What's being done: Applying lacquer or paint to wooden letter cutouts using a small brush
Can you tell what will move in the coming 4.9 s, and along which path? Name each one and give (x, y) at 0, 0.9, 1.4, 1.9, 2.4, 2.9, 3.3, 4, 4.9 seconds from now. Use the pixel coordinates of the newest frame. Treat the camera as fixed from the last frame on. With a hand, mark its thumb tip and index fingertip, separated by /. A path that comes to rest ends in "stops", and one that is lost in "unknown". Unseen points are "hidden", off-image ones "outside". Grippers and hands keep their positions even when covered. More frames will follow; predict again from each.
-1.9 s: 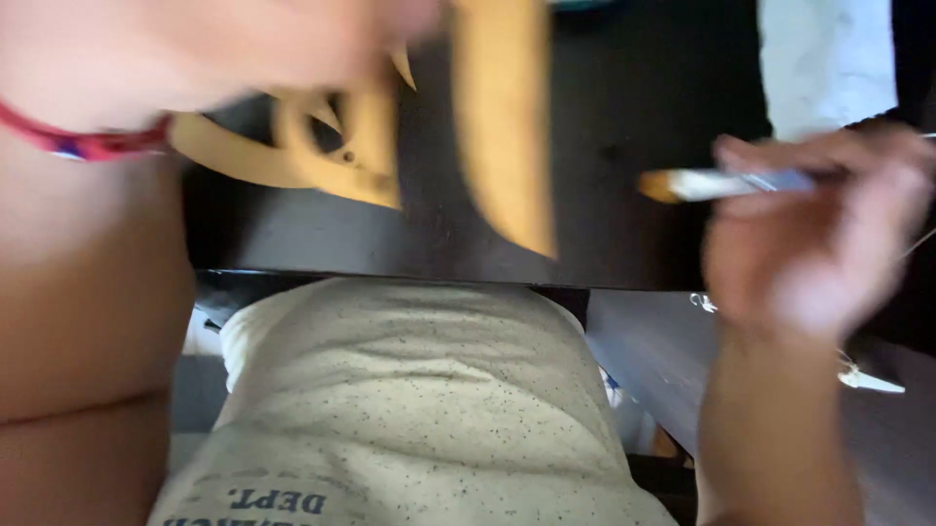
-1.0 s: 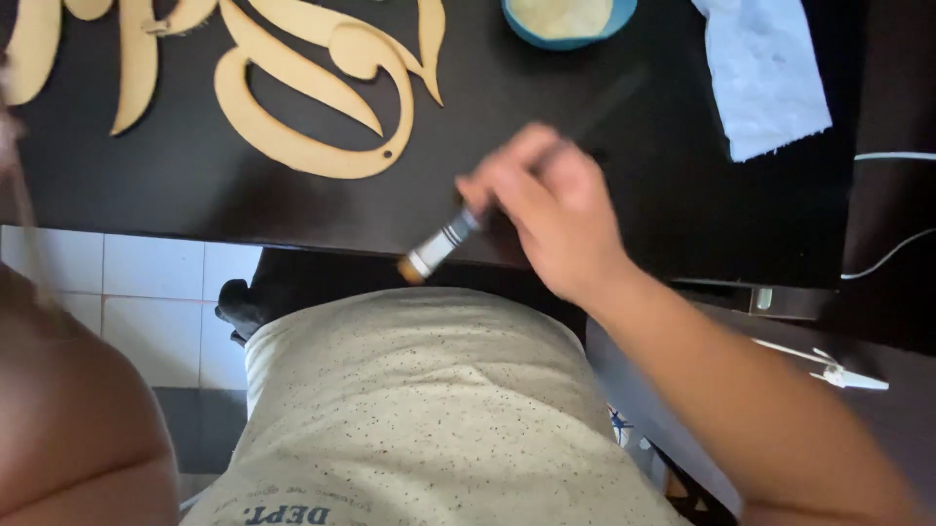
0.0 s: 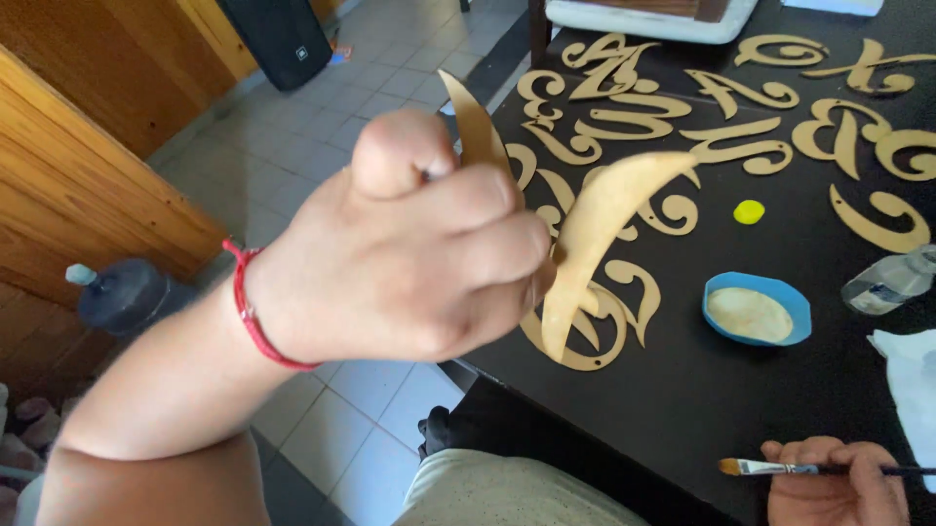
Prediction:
flat paintbrush with black handle: (848, 469) (781, 465) (699, 494) outside outside outside outside outside outside
wooden letter H cutout: (556, 241) (608, 312) (590, 318) (540, 230) (742, 211) (762, 229) (760, 218) (809, 162) (790, 239)
yellow bottle cap: (749, 212) (749, 212) (749, 212) (749, 212) (749, 212) (749, 212) (749, 212) (749, 212) (799, 176)
left hand: (557, 242)/(495, 285) (585, 252)/(523, 310) (575, 301)/(502, 332) (529, 228)/(523, 230) (752, 210)/(747, 217) (758, 226)/(758, 232) (759, 211)/(754, 218) (845, 129)/(804, 152) (781, 226)/(772, 237)
right hand: (867, 448)/(838, 460) (796, 503)/(845, 512) outside/(728, 513) outside outside outside outside outside outside

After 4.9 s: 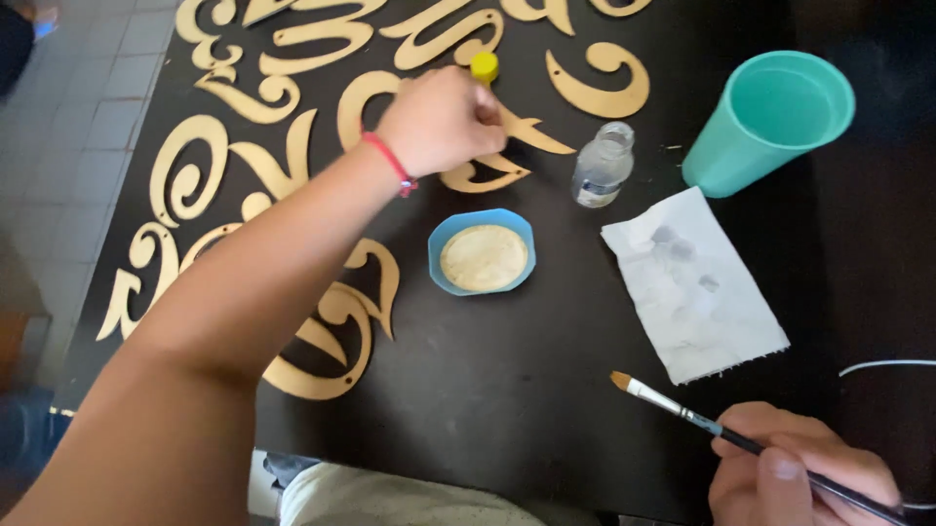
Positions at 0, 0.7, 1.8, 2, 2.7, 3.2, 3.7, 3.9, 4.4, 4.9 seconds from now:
flat paintbrush with black handle: (768, 456) (775, 464) (710, 410) outside hidden outside outside outside outside outside
wooden letter C cutout: (600, 91) (600, 91) hidden hidden hidden outside outside outside outside outside
left hand: (494, 133)/(494, 147) (551, 129)/(528, 109) unknown
right hand: (775, 434)/(764, 449) (770, 445)/(783, 454) (648, 482)/(605, 414) outside/(318, 491) unknown

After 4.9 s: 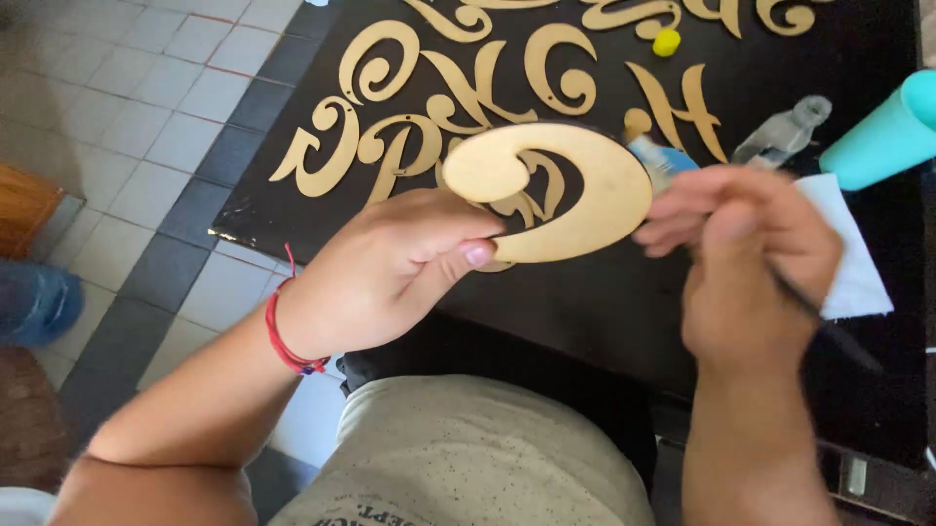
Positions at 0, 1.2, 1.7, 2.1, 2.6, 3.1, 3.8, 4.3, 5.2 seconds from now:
flat paintbrush with black handle: (760, 260) (789, 199) (831, 144) (724, 170) (678, 152) (568, 289) (553, 518) outside outside
wooden letter C cutout: (592, 190) (547, 218) (535, 161) (510, 207) (475, 273) (317, 442) outside outside hidden
small blue bowl: (673, 161) (673, 161) (673, 161) (653, 181) (552, 158) (422, 270) (344, 376) (347, 377) (375, 373)
left hand: (485, 248)/(483, 266) (474, 245)/(470, 252) (446, 126)/(453, 137) unknown
right hand: (722, 222)/(672, 187) (768, 186)/(778, 169) (856, 118)/(787, 144) (700, 171)/(714, 187) (641, 108)/(651, 131) (509, 213)/(544, 286) unknown

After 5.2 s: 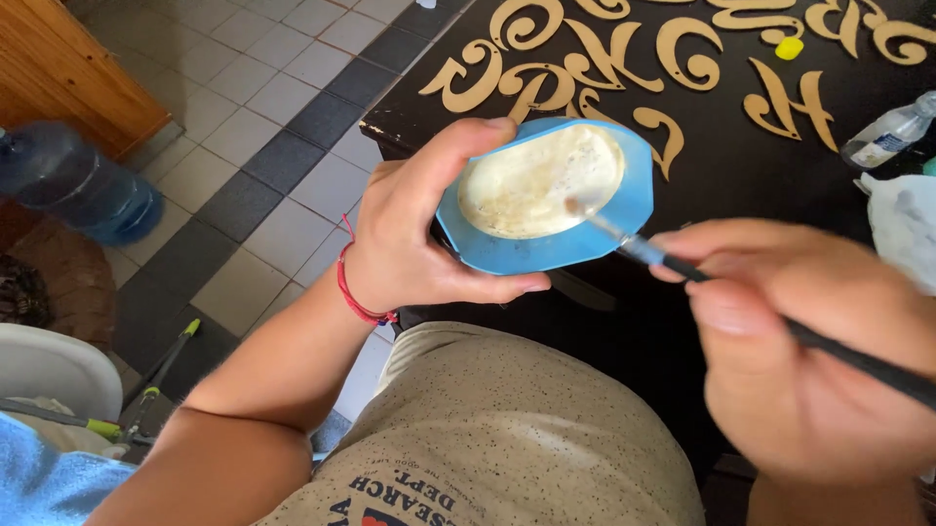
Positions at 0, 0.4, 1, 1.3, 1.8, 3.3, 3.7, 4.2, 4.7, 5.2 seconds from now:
flat paintbrush with black handle: (760, 310) (768, 308) (779, 236) (756, 262) (741, 347) (760, 341) (779, 350) (766, 369) (797, 322) (878, 289)
small blue bowl: (544, 196) (556, 205) (587, 208) (590, 199) (584, 207) (600, 231) (605, 227) (624, 230) (628, 228) (668, 231)
left hand: (543, 286)/(495, 133) (558, 286)/(515, 147) (596, 281)/(552, 155) (605, 269)/(569, 147) (575, 303)/(535, 149) (571, 322)/(541, 169) (577, 319)/(550, 170) (594, 305)/(582, 190) (604, 293)/(590, 182) (659, 283)/(675, 182)
right hand: (723, 269)/(701, 259) (701, 253)/(706, 262) (839, 203)/(780, 231) (774, 228)/(731, 250) (742, 338)/(709, 324) (710, 348)/(682, 311) (724, 328)/(697, 317) (673, 310)/(666, 298) (744, 258)/(719, 288) (916, 275)/(844, 282)

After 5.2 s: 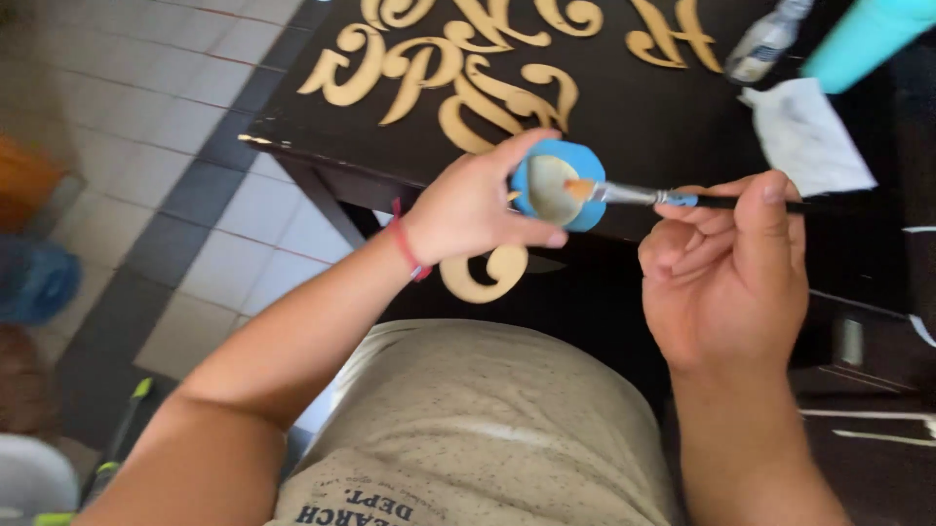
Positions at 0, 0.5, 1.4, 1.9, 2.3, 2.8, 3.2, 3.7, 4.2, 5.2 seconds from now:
flat paintbrush with black handle: (746, 203) (834, 240) (619, 286) (626, 291) (618, 371) (671, 233) (664, 352) (672, 354) (695, 330) (680, 399)
wooden letter C cutout: (480, 283) (586, 221) (490, 268) (436, 265) (442, 276) (453, 284) (454, 284) (459, 294) stops
small blue bowl: (557, 187) (678, 133) (669, 136) stops
left hand: (565, 241)/(561, 136) (658, 175)/(618, 138) (435, 202)/(516, 209) (405, 261)/(448, 257) (406, 264)/(445, 271) (415, 271)/(452, 281) (420, 270)/(454, 280) (427, 279)/(464, 292) (426, 273)/(461, 285) (427, 266)/(462, 280)
right hand: (774, 182)/(716, 203) (852, 232)/(834, 221) (609, 277)/(590, 271) (630, 315)/(622, 276) (561, 330)/(570, 325) (672, 204)/(656, 222) (629, 327)/(626, 308) (619, 338)/(625, 311) (644, 331)/(651, 299) (622, 387)/(636, 372)

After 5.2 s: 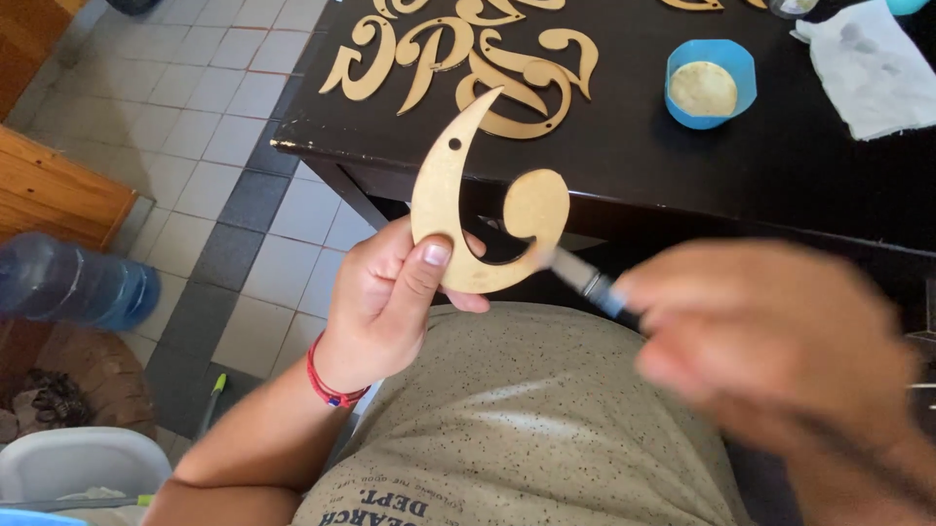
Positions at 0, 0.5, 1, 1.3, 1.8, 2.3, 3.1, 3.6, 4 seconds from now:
flat paintbrush with black handle: (717, 365) (745, 300) (692, 358) (671, 302) (665, 353) (618, 342) (683, 337) (667, 374) (773, 317)
wooden letter C cutout: (474, 263) (483, 267) (471, 252) (490, 242) (479, 233) (470, 214) (477, 233) (482, 231) (487, 247)
left hand: (436, 243)/(476, 255) (443, 249)/(483, 265) (435, 237)/(479, 236) (454, 240)/(498, 229) (450, 229)/(495, 213) (435, 216)/(481, 196) (442, 241)/(491, 206) (442, 238)/(496, 207) (444, 244)/(496, 225)
right hand: (651, 356)/(665, 338) (678, 293)/(696, 267) (670, 356)/(647, 330) (650, 278)/(633, 279) (611, 317)/(630, 302) (577, 331)/(579, 316) (625, 316)/(630, 311) (613, 334)/(612, 328) (745, 318)/(759, 302)

